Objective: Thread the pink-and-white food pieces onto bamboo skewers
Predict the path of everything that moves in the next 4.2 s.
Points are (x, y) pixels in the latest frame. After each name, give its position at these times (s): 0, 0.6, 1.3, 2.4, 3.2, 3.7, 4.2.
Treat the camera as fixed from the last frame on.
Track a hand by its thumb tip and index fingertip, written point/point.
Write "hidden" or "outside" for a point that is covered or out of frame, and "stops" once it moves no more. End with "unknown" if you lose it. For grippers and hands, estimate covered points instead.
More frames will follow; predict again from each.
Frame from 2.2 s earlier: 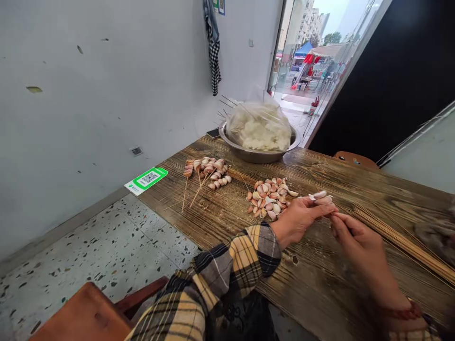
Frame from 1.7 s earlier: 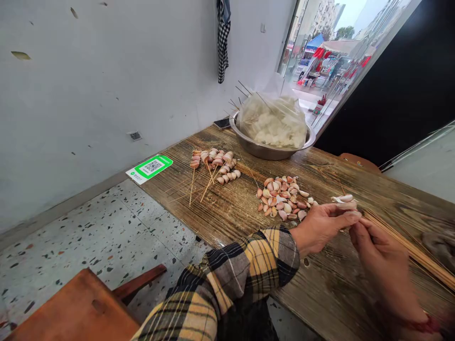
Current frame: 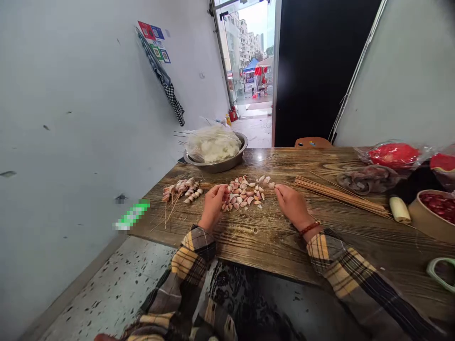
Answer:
left hand: (226, 187)/(229, 188) (236, 203)/(236, 202) (230, 193)/(233, 195) (248, 175)/(251, 177) (249, 177)/(251, 178) (253, 178)/(253, 180) (248, 176)/(256, 182)
right hand: (276, 190)/(272, 190) (275, 193)/(271, 196) (275, 192)/(271, 193) (274, 194)/(269, 194) (275, 195)/(270, 197) (274, 196)/(271, 201) (274, 195)/(269, 198)

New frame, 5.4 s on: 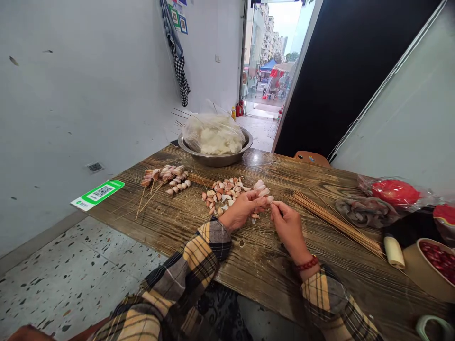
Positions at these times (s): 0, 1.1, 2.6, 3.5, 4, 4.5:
bamboo skewer with garlic cloves: (265, 194) (263, 195) (257, 199) (258, 199) (259, 200) (260, 204)
left hand: (268, 200)/(269, 198) (264, 193)/(265, 193) (253, 183)/(257, 185) (251, 183)/(256, 182) (253, 186)/(258, 188) (253, 190)/(259, 192)
right hand: (272, 205)/(265, 208) (268, 207)/(260, 202) (263, 208)/(254, 207) (263, 208)/(257, 208) (264, 211)/(259, 211) (265, 216)/(262, 216)

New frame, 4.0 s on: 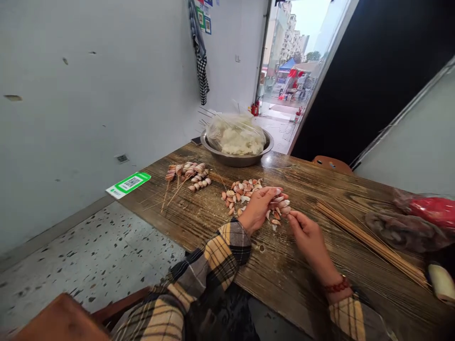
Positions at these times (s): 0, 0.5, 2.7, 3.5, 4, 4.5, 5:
pink-and-white garlic clove: hidden hidden hidden (277, 198) (275, 189) stops
left hand: (279, 188)/(283, 191) (280, 193)/(284, 196) (283, 214)/(283, 217) (278, 198)/(282, 199) (277, 189)/(278, 185) (271, 186)/(271, 182) (270, 186)/(270, 183)

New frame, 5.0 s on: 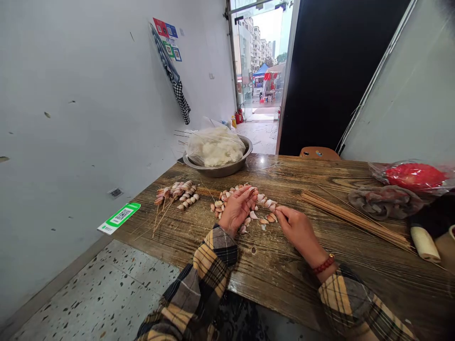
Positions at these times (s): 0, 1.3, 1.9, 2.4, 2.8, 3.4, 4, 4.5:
left hand: (251, 191)/(251, 188) (251, 188)/(257, 192) (254, 190)/(256, 195) (257, 192)/(260, 196) (254, 189)/(259, 190) (270, 202)/(269, 204) (272, 203)/(271, 202) (266, 196)/(271, 195)
right hand: (277, 213)/(273, 219) (276, 213)/(273, 218) (276, 214)/(274, 221) (276, 214)/(274, 223) (276, 211)/(271, 217) (274, 210)/(268, 214) (273, 211)/(266, 210) (273, 211)/(266, 211)

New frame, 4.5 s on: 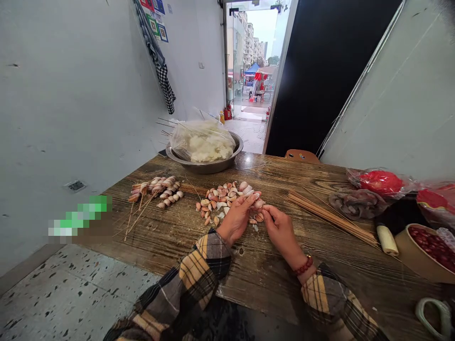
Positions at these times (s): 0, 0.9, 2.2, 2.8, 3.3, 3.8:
left hand: (257, 196)/(261, 195) (250, 191)/(252, 192) (255, 195)/(256, 191) (250, 189)/(255, 188) (243, 184)/(250, 185) (246, 186)/(253, 187)

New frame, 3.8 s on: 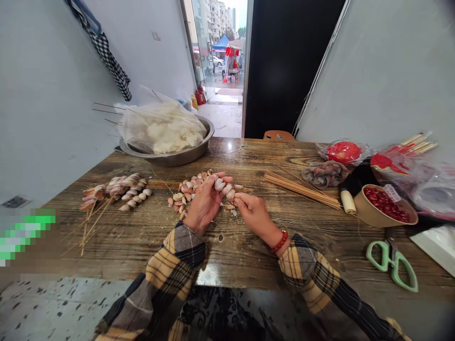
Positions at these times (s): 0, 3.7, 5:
bamboo skewer with garlic cloves: (228, 191) (79, 213) (79, 213)
right hand: (235, 199)/(229, 205) (170, 199)/(163, 191) (265, 191)/(264, 192)

